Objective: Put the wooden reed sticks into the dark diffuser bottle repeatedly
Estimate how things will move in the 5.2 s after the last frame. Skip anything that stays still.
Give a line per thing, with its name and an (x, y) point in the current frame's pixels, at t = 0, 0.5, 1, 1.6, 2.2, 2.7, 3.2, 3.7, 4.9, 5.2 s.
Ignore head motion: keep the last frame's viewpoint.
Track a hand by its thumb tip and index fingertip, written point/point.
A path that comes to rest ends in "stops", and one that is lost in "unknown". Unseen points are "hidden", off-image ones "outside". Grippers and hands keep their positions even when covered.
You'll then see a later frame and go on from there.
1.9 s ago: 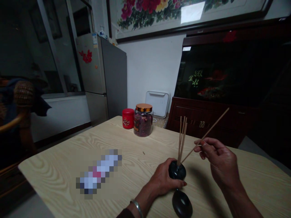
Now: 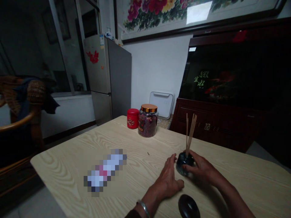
dark glass diffuser bottle: (185, 163) (186, 153) (186, 153) (186, 153) (186, 153) (185, 161) (184, 177) (182, 175) (181, 173) (182, 176)
round dark lid: (189, 207) (189, 207) (189, 207) (189, 207) (189, 207) (189, 207) (189, 207) (189, 207) (170, 205) (199, 159)
bunch of wooden reed sticks: (190, 134) (192, 128) (192, 128) (192, 128) (192, 128) (193, 133) (237, 139) (224, 193) outside outside
left hand: (182, 186)/(175, 155) (178, 173)/(178, 160) (205, 166)/(188, 115) (200, 185)/(187, 126) (176, 162)/(174, 159) (181, 175)/(174, 152) (191, 193)/(187, 168) (191, 193)/(186, 168) (189, 189)/(184, 166) (189, 192)/(184, 167)
right hand: (185, 165)/(183, 156) (197, 161)/(197, 158) outside/(283, 123) outside (197, 154)/(198, 149) (182, 158)/(185, 151) (214, 143)/(205, 149) (230, 204)/(229, 198) (170, 213)/(172, 188) (194, 162)/(194, 155)

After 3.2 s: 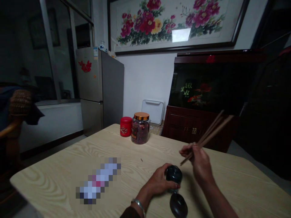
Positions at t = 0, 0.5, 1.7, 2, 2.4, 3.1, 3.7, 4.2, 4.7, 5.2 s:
round dark lid: (178, 205) (178, 205) (162, 203) (184, 159) (177, 161) (173, 163) (172, 164) (174, 165) (177, 167) (177, 167)
bunch of wooden reed sticks: (206, 139) (203, 185) (205, 195) stops
left hand: (179, 189)/(176, 168) (178, 189)/(175, 168) (177, 186)/(173, 167) (177, 188)/(173, 167) (177, 188)/(174, 167) (176, 188)/(174, 168) (177, 188)/(174, 168) (176, 187)/(175, 169) (166, 175)/(158, 184) (165, 123)/(166, 154)
right hand: (192, 143)/(187, 149) (210, 194)/(209, 190) (162, 209)/(163, 186) (180, 161)/(180, 156) (174, 164)/(172, 157) (169, 166)/(173, 158) (177, 161)/(176, 150) (173, 170)/(170, 160) (196, 173)/(202, 193) (266, 130)/(253, 172)

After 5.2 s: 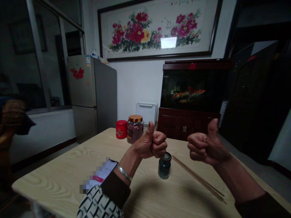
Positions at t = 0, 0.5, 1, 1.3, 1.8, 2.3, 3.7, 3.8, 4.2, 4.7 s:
round dark lid: (165, 157) (165, 157) (165, 156) (164, 155) (165, 156) (165, 156) (173, 188) stops
wooden reed stick: hidden hidden hidden hidden hidden hidden hidden hidden (190, 171) (189, 148)
left hand: (152, 121)/(153, 143) (151, 139)/(151, 158) (169, 173)/(163, 157) (169, 175)/(166, 162) stops
right hand: (210, 121)/(204, 146) (195, 138)/(195, 161) (163, 155)/(168, 151) (161, 157)/(164, 154) (164, 160)/(162, 153) (164, 165)/(158, 148) (190, 169)/(190, 171) (190, 169)/(190, 172) (189, 169)/(190, 173) (187, 142)/(190, 142)

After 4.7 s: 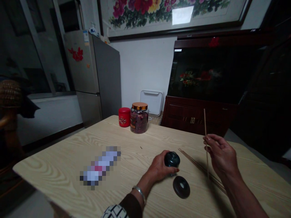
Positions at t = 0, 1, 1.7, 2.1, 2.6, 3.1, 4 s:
wooden reed stick: (206, 144) (185, 135) stops
wooden reed stick: hidden hidden (202, 169) (205, 158) (201, 132) (189, 136) (183, 135)
right hand: (205, 137)/(207, 136) (184, 139)/(188, 137) (203, 167)/(203, 170) (205, 158)/(204, 157) (199, 132)/(203, 131) (186, 139)/(188, 138) (198, 166)/(198, 168)

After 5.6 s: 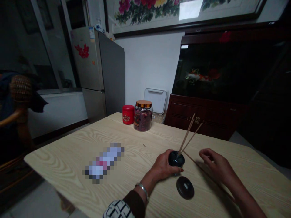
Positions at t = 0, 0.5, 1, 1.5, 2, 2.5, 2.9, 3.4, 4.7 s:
wooden reed stick: hidden (204, 170) (221, 141) (207, 135) (196, 138) (196, 138) (196, 138) (196, 138) hidden
wooden reed stick: hidden hidden hidden hidden hidden (204, 171) (215, 149) (217, 137) (197, 137)
right hand: (200, 155)/(200, 158) (204, 166)/(204, 170) (225, 139)/(227, 141) (203, 138)/(203, 139) (198, 154)/(198, 156) (205, 169)/(205, 172) (215, 151)/(213, 148) (212, 139)/(214, 138) (205, 169)/(207, 174)

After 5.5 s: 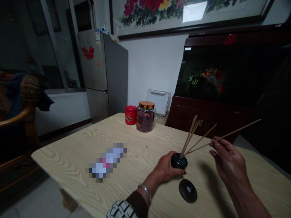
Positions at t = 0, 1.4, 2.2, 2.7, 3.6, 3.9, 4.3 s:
dark glass diffuser bottle: (179, 163) (180, 162) (181, 145) (196, 153) stops
wooden reed stick: (221, 138) (201, 140) (198, 127) (212, 129) stops
left hand: (187, 176)/(180, 157) (184, 175)/(180, 154) (179, 165)/(175, 155) (189, 162)/(173, 167) unknown
right hand: (212, 141)/(215, 139) (178, 165)/(178, 152) (184, 147)/(187, 145) unknown

